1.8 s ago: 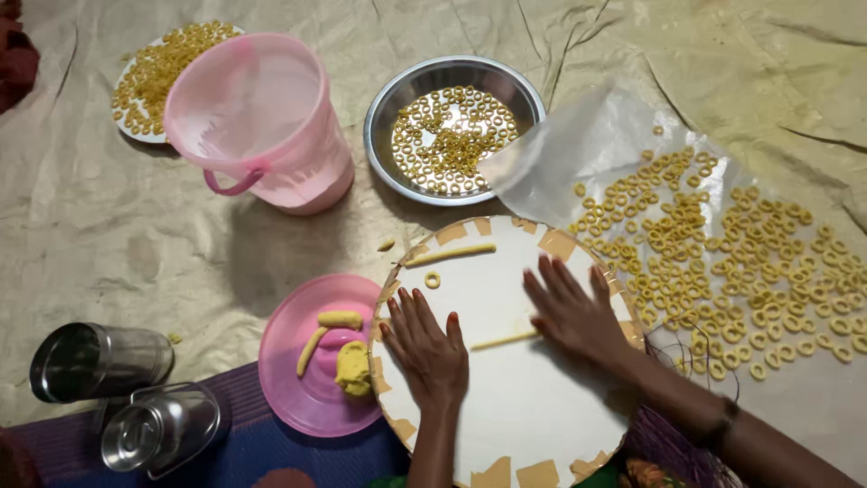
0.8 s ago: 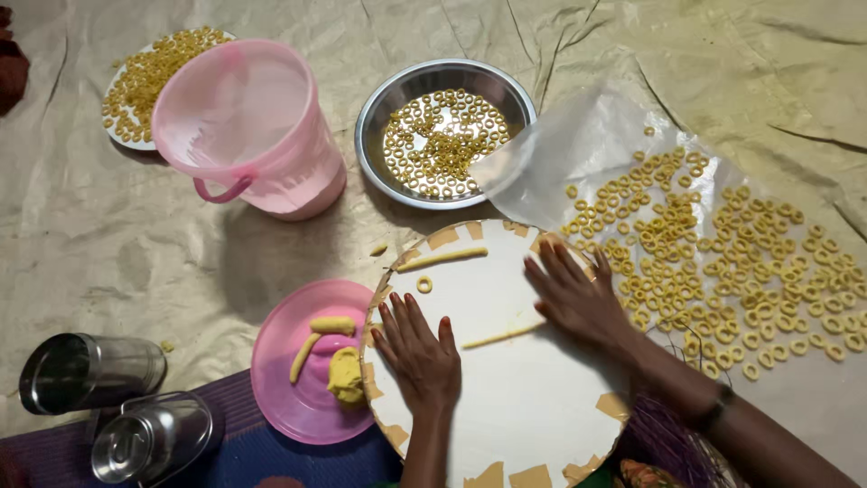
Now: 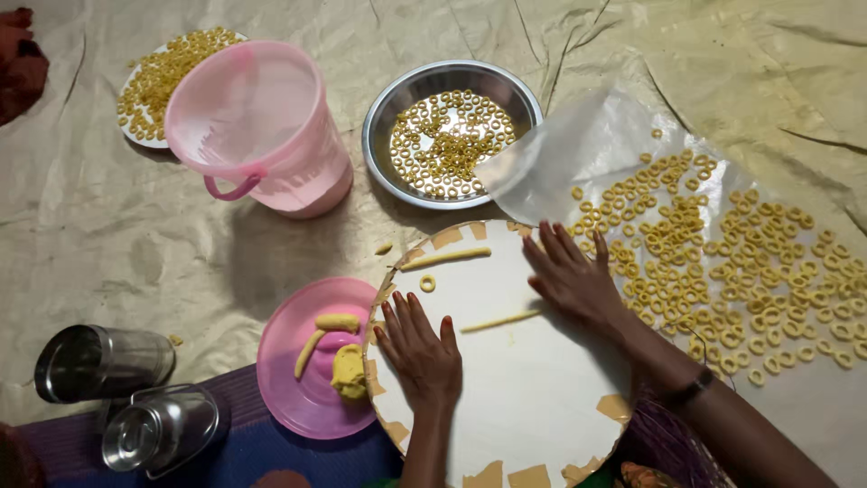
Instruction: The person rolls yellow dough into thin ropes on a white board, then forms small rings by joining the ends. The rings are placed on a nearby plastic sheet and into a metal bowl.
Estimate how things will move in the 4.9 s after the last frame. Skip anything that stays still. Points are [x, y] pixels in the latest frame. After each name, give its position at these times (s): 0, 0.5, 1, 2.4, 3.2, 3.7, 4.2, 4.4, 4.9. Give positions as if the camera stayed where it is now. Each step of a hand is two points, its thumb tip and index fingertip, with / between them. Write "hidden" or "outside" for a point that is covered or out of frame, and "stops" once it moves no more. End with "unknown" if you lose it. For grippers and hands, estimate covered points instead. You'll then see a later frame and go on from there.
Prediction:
long thin yellow dough rope: [528, 314] [538, 304] [537, 300] [536, 309] [544, 301] [549, 329] [533, 303] [537, 326] [538, 297]
left hand: [446, 318]/[406, 294] [427, 319]/[396, 296] stops
right hand: [535, 281]/[530, 240] [439, 302]/[436, 258] [438, 285]/[437, 242] [438, 316]/[430, 274] [458, 294]/[452, 251] [475, 358]/[464, 311] [425, 302]/[419, 258] [447, 354]/[435, 308] [447, 270]/[443, 227]

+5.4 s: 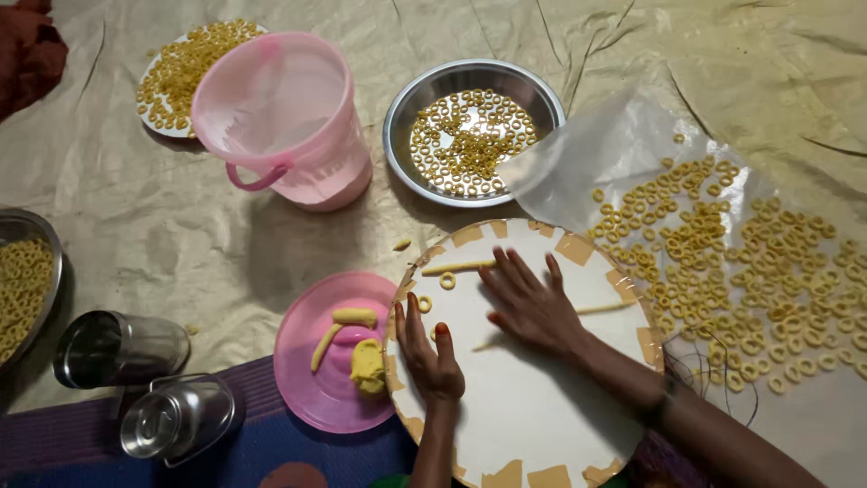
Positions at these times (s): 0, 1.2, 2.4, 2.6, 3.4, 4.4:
long thin yellow dough rope: [558, 320] [549, 324] [556, 312] [554, 298] [553, 297] [547, 302]
left hand: [441, 325]/[410, 295] [449, 320]/[412, 293] [455, 318]/[417, 292] [458, 318]/[419, 291] [454, 318]/[418, 291] [479, 330]/[476, 329]
right hand: [491, 314]/[485, 269] [549, 290]/[542, 247] [498, 292]/[495, 247] [477, 259]/[479, 215] [479, 268]/[477, 228] [586, 297]/[580, 284]

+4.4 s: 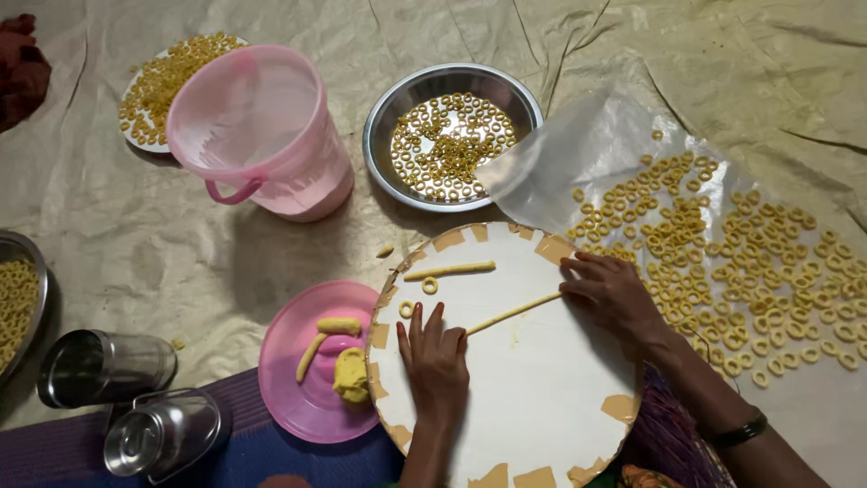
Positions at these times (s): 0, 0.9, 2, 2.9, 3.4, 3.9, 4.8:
long thin yellow dough rope: [531, 305] [522, 307] [512, 305] [517, 315] [526, 332] [530, 337] [546, 341]
left hand: [463, 336]/[460, 335] [451, 351]/[452, 338] [426, 332]/[389, 309] [428, 333]/[391, 310] [430, 333]/[394, 309] stops
right hand: [570, 298]/[564, 285] [577, 270]/[571, 260] [517, 243]/[517, 204] [534, 238]/[533, 200] [546, 261]/[545, 219] [561, 278]/[560, 238] [497, 338]/[493, 291]

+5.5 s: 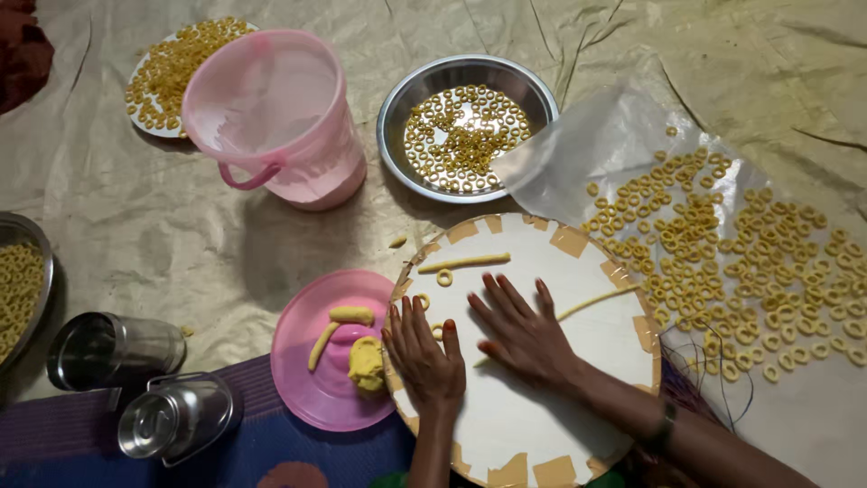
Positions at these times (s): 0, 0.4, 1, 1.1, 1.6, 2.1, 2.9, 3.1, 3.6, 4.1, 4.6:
long thin yellow dough rope: [559, 319] [547, 299] [553, 312] [546, 298] [554, 320] [549, 288] [555, 290] [558, 296] [566, 289] [574, 296] [564, 308]
left hand: [449, 320]/[414, 297] [448, 321]/[417, 297] [447, 323]/[417, 298] [447, 322]/[417, 299] [441, 325]/[415, 299] [436, 326]/[415, 300] [475, 322]/[469, 303] [496, 323]/[498, 318] [511, 293]/[519, 296] [508, 309]/[524, 306] [504, 309]/[521, 299]
right hand: [481, 344]/[475, 298] [454, 286]/[455, 242] [456, 332]/[453, 285] [444, 300]/[443, 255] [464, 363]/[451, 315] [484, 285]/[480, 260] [500, 321]/[495, 308] [515, 313]/[509, 305] [544, 283]/[529, 260] [535, 314]/[526, 297] [530, 322]/[523, 320]

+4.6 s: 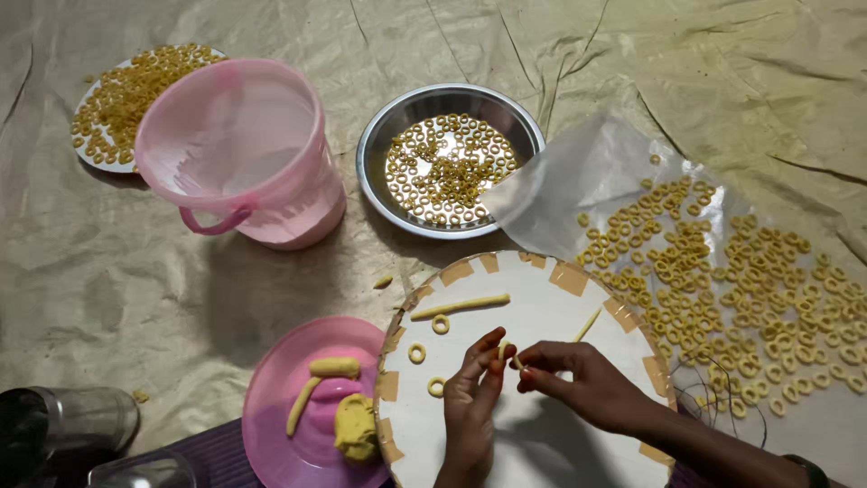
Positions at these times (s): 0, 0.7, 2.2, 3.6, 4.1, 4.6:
small yellow dough ring: [507, 352] [514, 376] [498, 378] [476, 356] [527, 374] [522, 377]
left hand: [497, 363]/[513, 350] [512, 390]/[512, 373] [501, 387]/[506, 388] [466, 369]/[482, 352] [523, 392]/[529, 373] [525, 397]/[523, 384]
right hand: [525, 375]/[515, 371] [529, 399]/[523, 403] [538, 380]/[529, 364] [542, 373]/[530, 361] [553, 346]/[524, 359] [546, 352]/[522, 367]

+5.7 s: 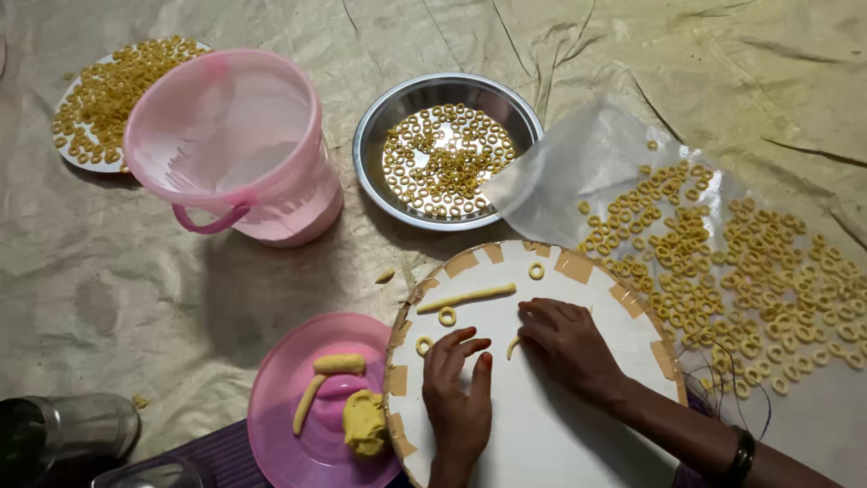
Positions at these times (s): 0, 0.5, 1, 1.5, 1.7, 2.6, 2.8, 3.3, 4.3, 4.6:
long thin yellow dough rope: [539, 336] [554, 348] [547, 347] [547, 360] [544, 366] [541, 369] [534, 374] [518, 384] stops
small yellow dough ring: hidden hidden hidden [503, 350] [513, 354] [513, 366] [502, 355] [482, 352] [471, 339] [470, 343]
left hand: [485, 358]/[484, 343] [506, 363]/[510, 361] [495, 361]/[508, 357] [496, 354]/[504, 343] [508, 365]/[512, 348] [516, 373]/[510, 362] [503, 365]/[494, 353] [481, 356]/[490, 348] [470, 359]/[470, 330] [455, 355]/[471, 331]
right hand: [527, 341]/[523, 321] [529, 355]/[519, 340] [524, 357]/[509, 342] [514, 371]/[502, 369] [527, 383]/[515, 385] [525, 383]/[521, 382] [527, 366]/[520, 359] [524, 383]/[512, 364] [523, 387]/[514, 371] [524, 389]/[516, 374]

